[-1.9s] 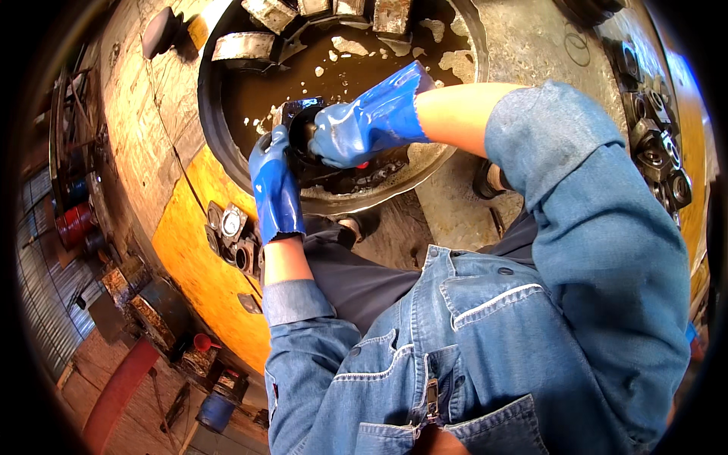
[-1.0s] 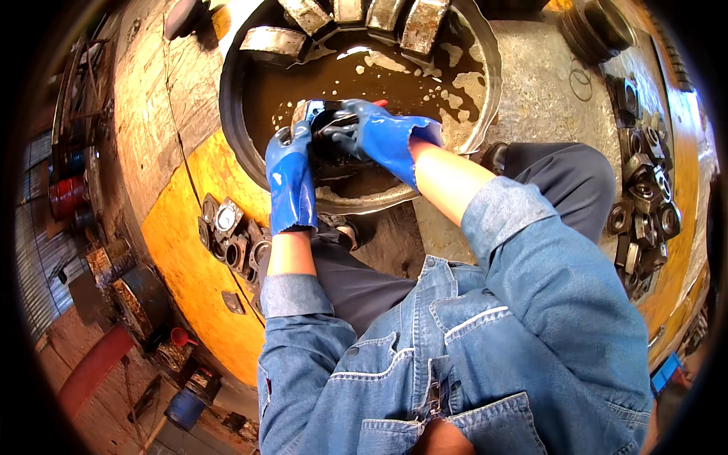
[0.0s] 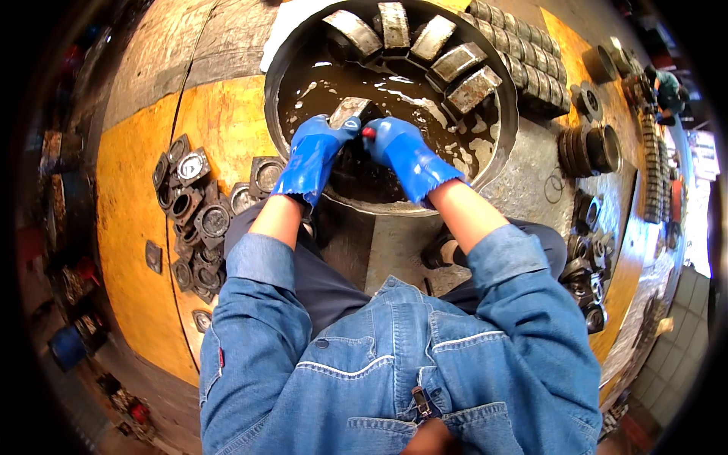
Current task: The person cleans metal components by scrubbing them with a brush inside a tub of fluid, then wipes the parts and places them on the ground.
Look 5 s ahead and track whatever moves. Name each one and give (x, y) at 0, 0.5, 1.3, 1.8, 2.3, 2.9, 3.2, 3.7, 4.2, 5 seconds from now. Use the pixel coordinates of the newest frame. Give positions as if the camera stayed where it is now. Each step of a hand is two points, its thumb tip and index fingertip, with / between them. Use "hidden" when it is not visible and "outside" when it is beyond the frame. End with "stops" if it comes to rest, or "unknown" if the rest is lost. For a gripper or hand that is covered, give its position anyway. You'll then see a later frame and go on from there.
metal bearing housing: (354, 121) (343, 124) (337, 124) (340, 127) (338, 126) (340, 127) (340, 124) (341, 123) (340, 127) (376, 126)
brush with red-tipped handle: (369, 134) (391, 123) (397, 127) (389, 135) (393, 141) (391, 131) (385, 141) (401, 129) (426, 131) (442, 127)
left hand: (356, 123)/(334, 127) (365, 123)/(339, 127) (370, 127)/(343, 127) (369, 129)/(343, 128) (373, 129)/(345, 125) (369, 128)/(345, 127) (370, 128)/(345, 126) (368, 127)/(345, 123) (369, 134)/(344, 121) (374, 151)/(357, 119)
right hand: (370, 148)/(372, 138) (371, 143)/(381, 145) (385, 140)/(392, 135) (373, 152)/(384, 149) (383, 132)/(383, 124) (375, 149)/(388, 149) (380, 149)/(384, 138) (384, 138)/(393, 136) (425, 124)/(420, 128) (444, 122)/(437, 121)

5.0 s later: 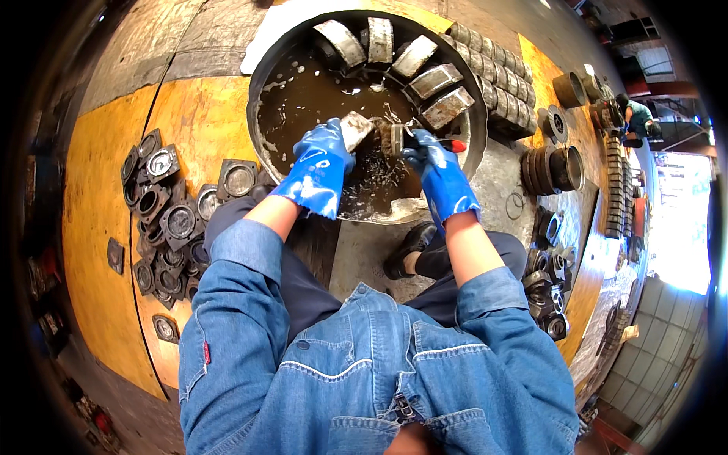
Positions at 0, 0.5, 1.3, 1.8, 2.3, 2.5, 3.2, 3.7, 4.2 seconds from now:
metal bearing housing: (357, 134) (367, 144) (355, 147) (355, 147) (355, 147) (355, 147) (335, 148) (338, 152) (366, 146)
brush with red-tipped handle: (414, 141) (405, 151) (406, 146) (409, 120) (391, 107) (389, 113) (364, 116) (403, 136) (394, 126)
left hand: (346, 161)/(332, 128) (354, 163)/(345, 125) (314, 89)/(333, 100) (320, 84)/(338, 97) (332, 85)/(351, 99) (344, 96)/(362, 115) (357, 165)/(362, 163) (351, 152)/(360, 151) (371, 167)/(355, 171)
right hand: (416, 137)/(409, 135) (398, 143)/(391, 148) (399, 141)/(392, 140) (406, 117)/(396, 113) (405, 94)/(394, 99) (394, 102)/(395, 110) (366, 113)/(363, 118) (404, 127)/(393, 132) (396, 119)/(383, 121)

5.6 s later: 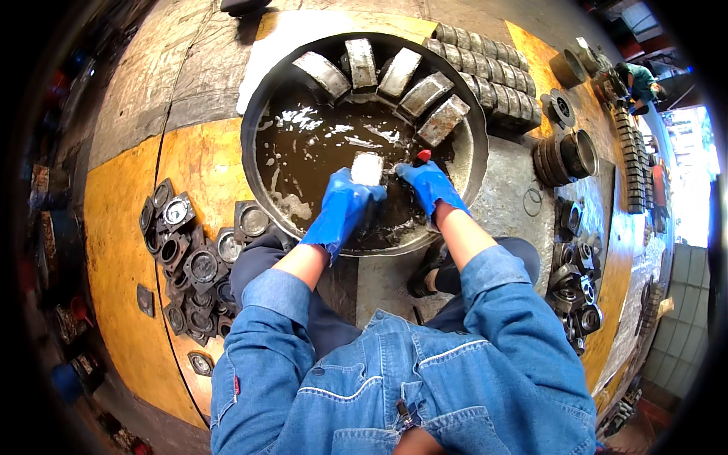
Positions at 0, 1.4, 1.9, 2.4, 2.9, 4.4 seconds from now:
metal bearing housing: (366, 177) (324, 183) (321, 189) (311, 186) (318, 196) (320, 190)
brush with red-tipped handle: (409, 164) (371, 149) (395, 164) (339, 176) (385, 207) (364, 197)
left hand: (381, 189)/(366, 180) (310, 176)/(322, 177) (313, 171)/(319, 174) (304, 173)/(305, 156) (304, 177)/(311, 155) (317, 171)/(320, 155)
right hand: (400, 164)/(402, 167) (375, 156)/(378, 158) (387, 157)/(390, 169) (323, 172)/(324, 170) (372, 205)/(372, 202) (356, 187)/(347, 176)

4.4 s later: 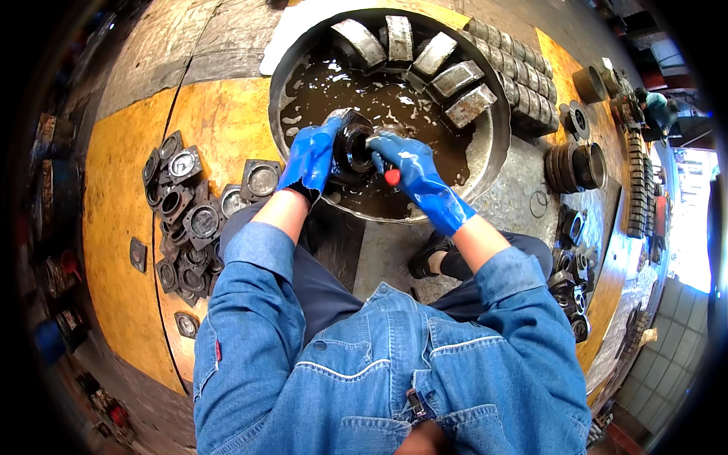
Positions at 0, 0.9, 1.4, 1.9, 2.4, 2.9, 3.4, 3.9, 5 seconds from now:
brush with red-tipped handle: (384, 166) (409, 156) (397, 148) (384, 144) (390, 126) (408, 117) (402, 163) (418, 131) (384, 127)
right hand: (378, 156)/(371, 143) (414, 146)/(402, 149) (409, 136)/(404, 146) (373, 150)/(375, 146) (378, 126)/(375, 129) (407, 122)/(402, 119) (408, 153)/(399, 152) (417, 127)/(413, 129) (362, 126)/(361, 127)

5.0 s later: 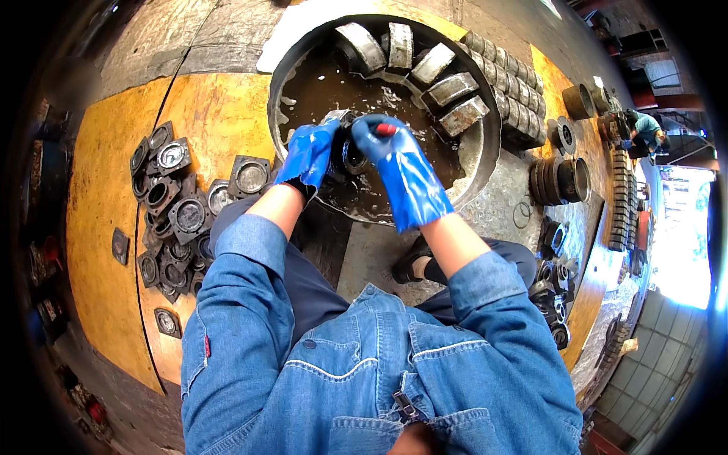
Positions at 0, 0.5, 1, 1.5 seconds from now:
brush with red-tipped handle: (378, 130) (382, 189) (374, 141) (391, 165)
left hand: (334, 132)/(339, 121) (334, 132)/(341, 119) (334, 135)/(336, 121) (345, 120)/(341, 126)
right hand: (357, 127)/(355, 129) (375, 183)/(373, 180) (352, 135)/(348, 132) (385, 168)/(380, 166)

